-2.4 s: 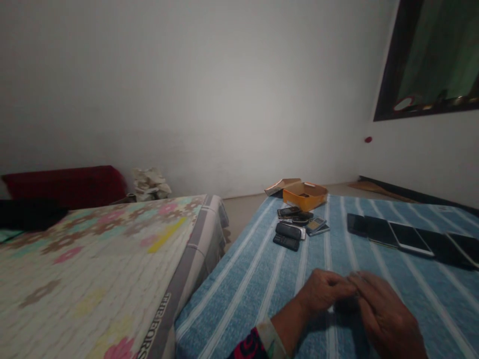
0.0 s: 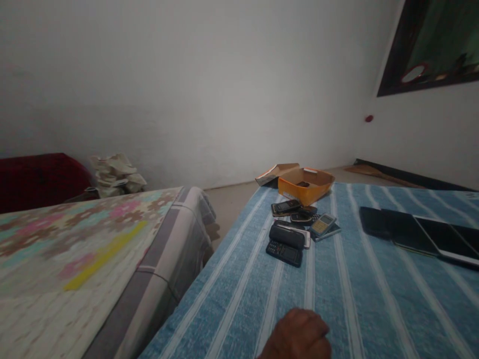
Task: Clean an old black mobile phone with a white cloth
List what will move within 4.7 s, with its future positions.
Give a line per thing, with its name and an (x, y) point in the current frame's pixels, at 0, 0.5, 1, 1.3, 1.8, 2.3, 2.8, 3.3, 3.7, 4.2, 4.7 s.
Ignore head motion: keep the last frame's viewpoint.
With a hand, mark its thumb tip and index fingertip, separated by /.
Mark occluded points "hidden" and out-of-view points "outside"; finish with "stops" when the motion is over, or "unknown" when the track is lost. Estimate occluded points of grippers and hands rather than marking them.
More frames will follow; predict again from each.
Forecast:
black mobile phone: hidden hidden outside outside outside outside outside outside outside (410, 358) (391, 358)
white cloth: hidden hidden outside outside hidden hidden hidden outside (434, 358) outside outside

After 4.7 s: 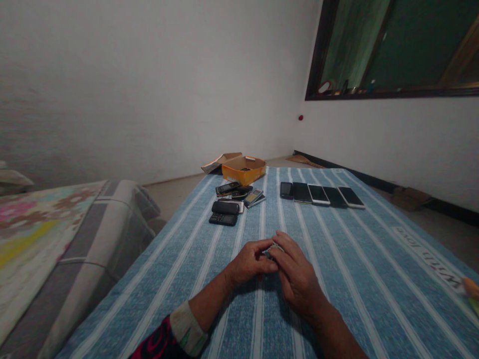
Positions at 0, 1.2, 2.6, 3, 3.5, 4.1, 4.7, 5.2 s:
black mobile phone: (267, 253) (277, 250) (277, 247) (276, 247) (278, 247) (278, 247) (278, 246) (275, 256)
white cloth: (274, 246) (280, 248) (271, 255) (268, 255) (270, 255) (271, 255) (272, 255) (285, 261)
right hand: (281, 264)/(266, 252) (284, 258)/(273, 249) (282, 263)/(268, 253) (279, 266)/(265, 256) (282, 265)/(269, 255) (281, 266)/(268, 257) (282, 264)/(269, 254) (292, 254)/(278, 245)

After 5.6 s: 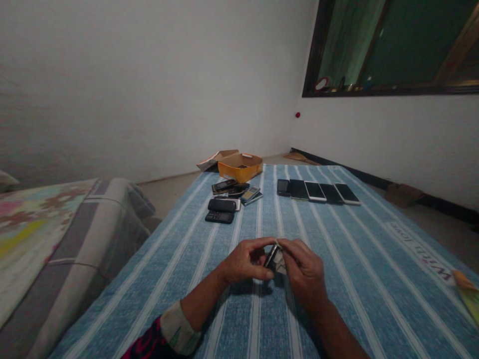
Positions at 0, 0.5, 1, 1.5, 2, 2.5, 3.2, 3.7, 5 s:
black mobile phone: (270, 256) (274, 253) (273, 253) (281, 250) (276, 254) (273, 254) (281, 248) (281, 246) (280, 243)
white cloth: (279, 260) (273, 268) (278, 266) (266, 266) (292, 258) (274, 270) (267, 271) (264, 269) (261, 263)
left hand: (273, 281)/(280, 241) (270, 271)/(279, 248) (270, 260)/(278, 250) (269, 264)/(278, 257) (268, 264)/(277, 253) (268, 264)/(277, 251) (267, 256)/(276, 251) (266, 254)/(274, 254) (265, 249)/(272, 248)
right hand: (286, 250)/(274, 244) (282, 257)/(269, 251) (286, 255)/(274, 252) (271, 263)/(262, 255) (302, 248)/(293, 241) (281, 258)/(270, 252) (275, 261)/(265, 257) (273, 260)/(261, 255) (269, 259)/(257, 254)

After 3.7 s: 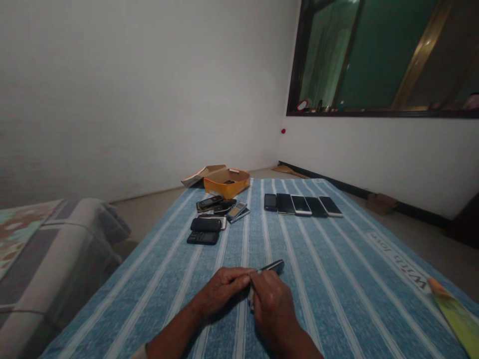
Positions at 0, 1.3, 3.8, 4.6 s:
black mobile phone: (269, 268) (268, 265) (262, 262) (257, 265)
white cloth: (251, 297) (248, 290) (244, 284) (245, 284)
right hand: (261, 286)/(248, 281) (257, 285)/(243, 280) (251, 278)/(243, 278) (250, 278)/(243, 279)

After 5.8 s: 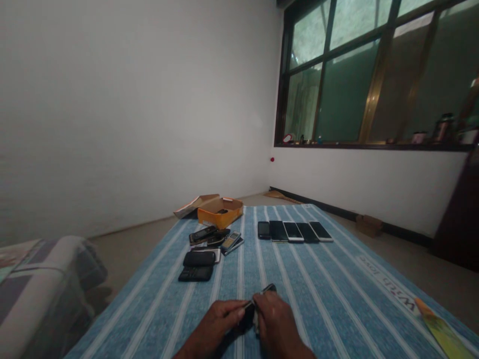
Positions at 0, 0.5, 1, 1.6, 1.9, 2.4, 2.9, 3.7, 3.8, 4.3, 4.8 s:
black mobile phone: (254, 303) (265, 299) (260, 309) (265, 299) (264, 299) (263, 298) (266, 290) (263, 297) (263, 298) stops
white cloth: (256, 320) (266, 313) (276, 307) (283, 297) (278, 299) (270, 304) (264, 311) (273, 306) (272, 308) (270, 311) (271, 303)
left hand: (249, 310)/(259, 311) (251, 313)/(259, 309) (251, 314)/(258, 307) (253, 311)/(261, 301) (256, 311)/(263, 298) (262, 293)/(271, 284) stops
right hand: (264, 310)/(253, 308) (257, 321)/(247, 319) (281, 293)/(271, 286) (283, 284)/(274, 283) (283, 286)/(272, 278) (276, 296)/(264, 283) (270, 303)/(257, 291) (274, 290)/(266, 285) (274, 291)/(266, 285) stops

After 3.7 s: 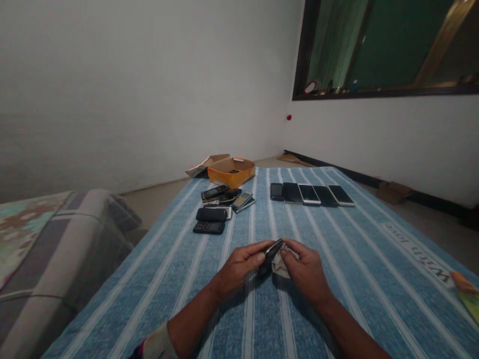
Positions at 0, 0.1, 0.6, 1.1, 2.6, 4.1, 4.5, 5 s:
black mobile phone: (270, 255) (270, 256) (270, 256) (271, 259) (287, 250) (288, 251) (282, 258) (286, 253)
white cloth: (280, 263) (279, 264) (277, 267) (279, 261) (270, 273) (269, 276) (293, 261) (276, 267)
left hand: (267, 255)/(276, 242) (268, 257)/(277, 244) (270, 256)/(278, 244) (269, 255)/(277, 243) (273, 262)/(279, 249) (274, 265)/(280, 257) (273, 265)/(280, 259) (272, 265)/(280, 261)
right hand: (282, 249)/(273, 243) (282, 250)/(273, 244) (282, 253)/(273, 244) (285, 253)/(273, 244) (275, 263)/(265, 257) (275, 268)/(267, 261) (298, 252)/(292, 248) (285, 263)/(277, 255)

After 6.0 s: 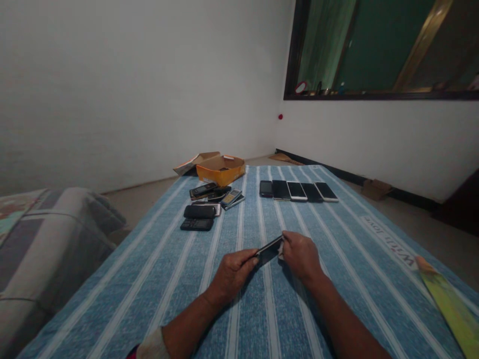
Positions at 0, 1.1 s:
white cloth: (281, 250) (263, 266)
right hand: (287, 241)/(279, 236) (271, 254)/(263, 246)

